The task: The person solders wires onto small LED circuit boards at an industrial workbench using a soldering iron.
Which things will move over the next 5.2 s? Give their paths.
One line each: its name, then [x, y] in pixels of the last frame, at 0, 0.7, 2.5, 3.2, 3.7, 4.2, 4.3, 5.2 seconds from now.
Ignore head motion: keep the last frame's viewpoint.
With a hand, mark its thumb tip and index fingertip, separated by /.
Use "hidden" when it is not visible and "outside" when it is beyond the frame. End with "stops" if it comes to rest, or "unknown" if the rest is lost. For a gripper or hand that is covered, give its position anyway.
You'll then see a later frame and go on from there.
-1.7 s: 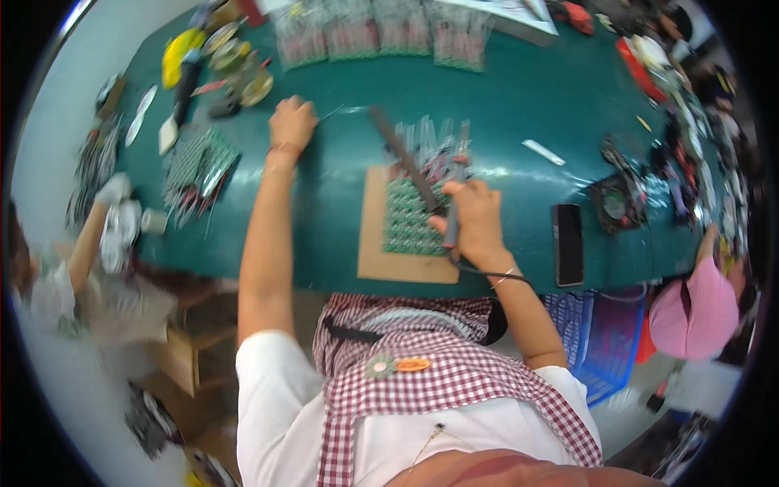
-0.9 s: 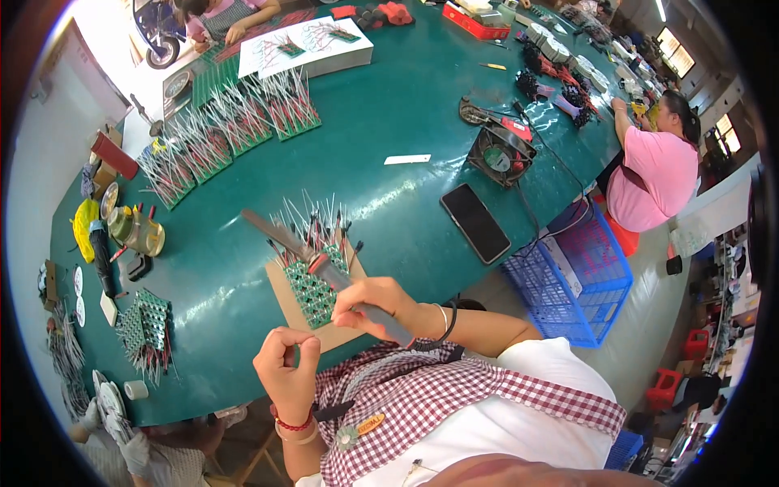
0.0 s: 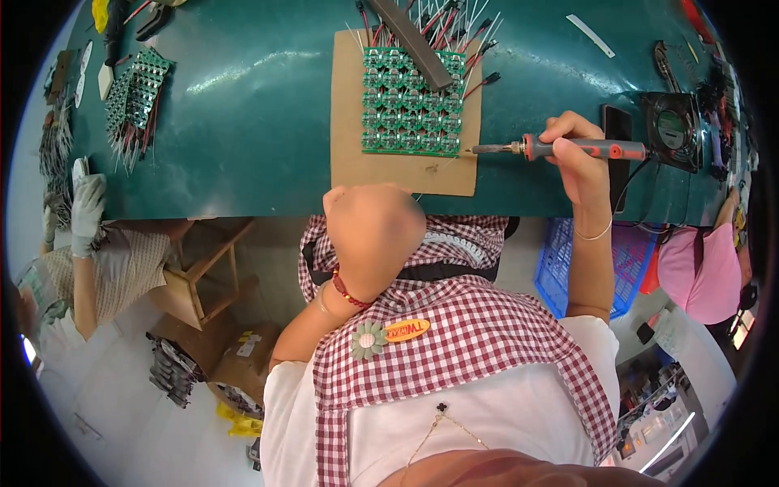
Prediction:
gray and red soldering iron: [557, 149] [548, 142] [532, 142] [524, 139] [527, 144] [508, 140] stops
thin silver solder wire: [417, 198] [418, 199] [412, 186] [398, 184] [399, 184] [389, 176] stops
left hand: [400, 208]/[398, 211] [410, 201]/[405, 203] [401, 190]/[401, 191] [389, 188]/[383, 194] [395, 185]/[389, 190] [380, 180]/[377, 184] [379, 179]/[377, 182] [385, 175]/[377, 180]
right hand: [555, 143]/[546, 143] [541, 135]/[534, 136] [526, 133]/[523, 134] [519, 134]/[511, 134] [524, 136]/[518, 136] [498, 133]/[494, 133] stops

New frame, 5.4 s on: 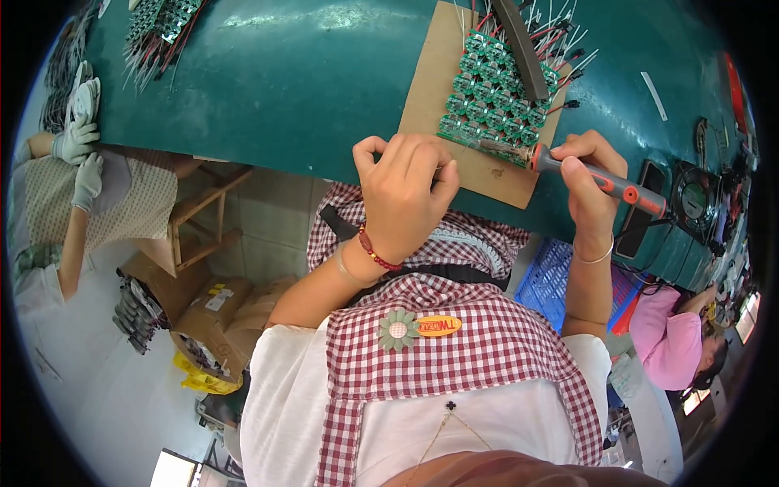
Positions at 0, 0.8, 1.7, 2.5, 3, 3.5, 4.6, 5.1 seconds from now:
gray and red soldering iron: [572, 170] [560, 162] [531, 211] [528, 228] [524, 231] [526, 233] [552, 208] [541, 227]
thin silver solder wire: [452, 158] [438, 148] hidden [437, 140] [460, 143] [461, 144] [476, 197] [444, 159]
left hand: [447, 161]/[441, 165] [431, 152]/[426, 154] unknown
right hand: [567, 160]/[560, 157] [551, 154]/[544, 148] [521, 204]/[525, 192] [525, 226]/[534, 213] [515, 219]/[524, 208] [522, 227]/[532, 216] [515, 215]/[539, 200] [532, 222]/[540, 207]

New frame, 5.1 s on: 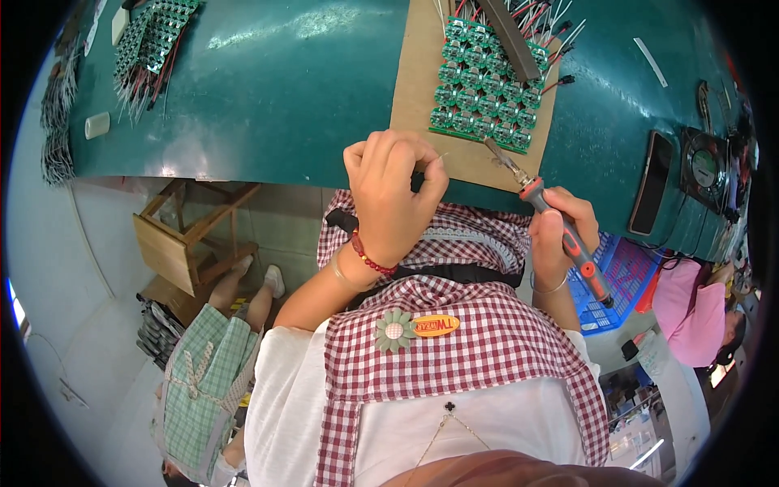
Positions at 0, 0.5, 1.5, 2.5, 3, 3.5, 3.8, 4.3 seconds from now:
gray and red soldering iron: [550, 215] [550, 218] [561, 228] [558, 226] [571, 232] [571, 232] [575, 232] [584, 196]
thin silver solder wire: [442, 156] [443, 149] [477, 153] [478, 148] [497, 151] [498, 149] [500, 150] [543, 209]
left hand: [428, 161]/[428, 160] [430, 154]/[429, 155] [456, 162]/[458, 163] [464, 154]/[463, 156] [480, 156]/[481, 160] [482, 154]/[482, 158] [484, 154]/[483, 157] [529, 212]/[522, 205]
right hand: [540, 211]/[546, 195] [539, 212]/[545, 195] [558, 218]/[561, 202] [548, 216]/[556, 200] [567, 221]/[572, 207] [563, 220]/[569, 209] [572, 224]/[576, 207] [544, 212]/[575, 202]

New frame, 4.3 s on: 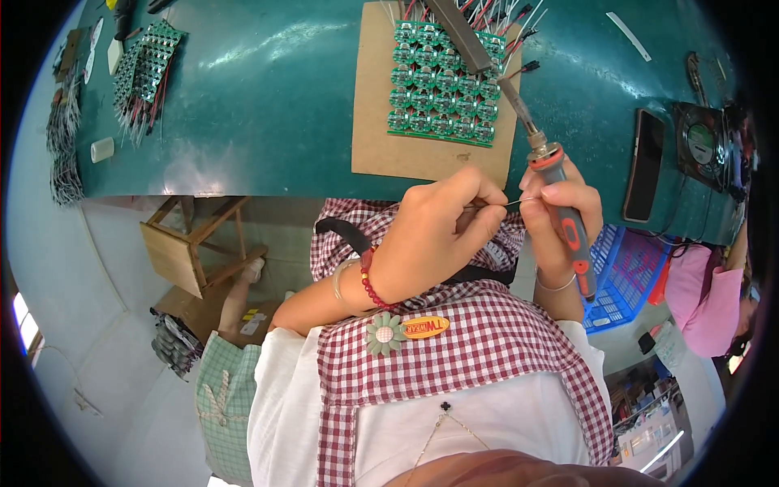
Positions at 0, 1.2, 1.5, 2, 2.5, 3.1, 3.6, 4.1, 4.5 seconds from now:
gray and red soldering iron: [555, 185] [590, 126] [602, 123] [591, 123] [595, 119] [576, 113] [580, 113] [561, 111] [570, 107]
thin silver solder wire: [511, 203] [446, 156] [446, 155] [448, 151] [439, 148] [436, 139] [431, 141] [425, 133] [416, 134]
left hand: [499, 207]/[490, 201] [431, 166]/[425, 170] [432, 167]/[427, 171] [435, 156]/[431, 159] [425, 159]/[421, 161] [423, 149]/[419, 152] [420, 154]/[411, 156] [413, 143]/[409, 146] [404, 145]/[398, 147]
right hand: [514, 206]/[542, 193] [586, 122]/[579, 120] [597, 122]/[591, 117] [585, 121]/[579, 118] [591, 115]/[584, 114] [570, 110]/[566, 110] [574, 108]/[569, 108] [553, 107]/[550, 106] [564, 103]/[559, 100]

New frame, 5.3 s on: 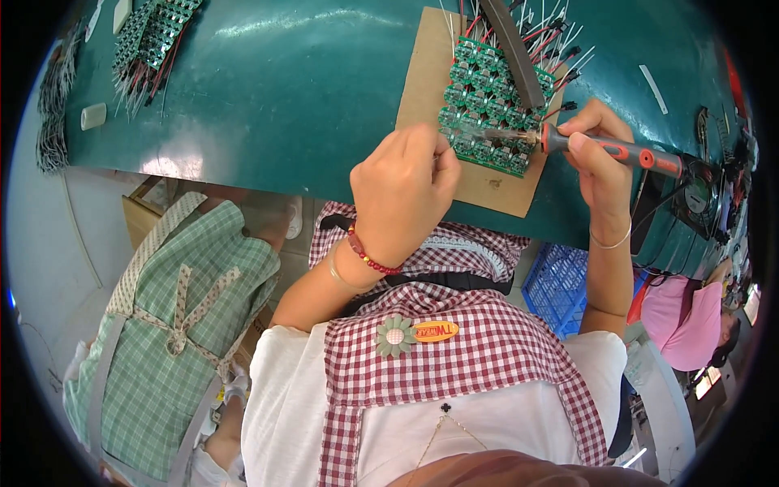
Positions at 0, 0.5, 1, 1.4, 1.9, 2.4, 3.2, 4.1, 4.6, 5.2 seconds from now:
gray and red soldering iron: [579, 144] [570, 136] [571, 140] [577, 151] [528, 211] [531, 220] [527, 225] [532, 225] [551, 226] [544, 229]
thin silver solder wire: [450, 140] [437, 137] [435, 132] [428, 132] [426, 134] [422, 130] [453, 134] [452, 138] [470, 145] [477, 143]
left hand: [435, 148]/[432, 153] [419, 146]/[413, 150] [423, 141]/[413, 145] [416, 140]/[407, 142] [419, 141]/[406, 143] [412, 137]/[403, 136] [436, 138]/[431, 138] [440, 142]/[437, 125] [458, 150]/[459, 128] [464, 148]/[467, 126]
right hand: [576, 137]/[571, 134] [562, 132]/[556, 129] [566, 136]/[559, 132] [572, 146]/[566, 139] [505, 203]/[521, 184] [512, 216]/[531, 200] [511, 208]/[525, 196] [516, 208]/[530, 196] [544, 212]/[550, 200] [534, 211]/[543, 201]

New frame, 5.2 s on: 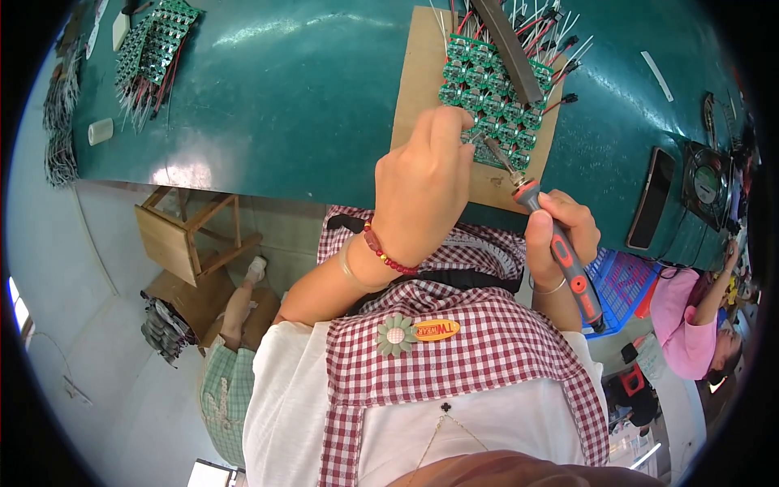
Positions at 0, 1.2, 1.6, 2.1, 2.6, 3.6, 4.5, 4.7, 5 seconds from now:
gray and red soldering iron: [547, 225] [540, 221] [605, 210] [580, 210] [565, 217] [554, 225] [566, 233] [582, 233] [590, 224]
thin silver solder wire: [475, 140] hidden hidden [445, 164] [441, 172] [450, 165] [471, 167] [469, 167] [476, 165]
left hand: [463, 145]/[462, 123] [495, 212]/[487, 172] [428, 203]/[418, 211] [424, 179]/[415, 183] [418, 181]/[411, 190] [431, 177]/[421, 184] [458, 174]/[452, 177] [452, 177]/[446, 180] [461, 174]/[455, 177]
right hand: [535, 206]/[544, 196] [502, 214]/[520, 198] [580, 208]/[603, 192] [568, 198]/[577, 187] [546, 204]/[557, 192] [538, 207]/[551, 199] [550, 217]/[561, 211] [570, 221]/[583, 213] [581, 214]/[591, 206]

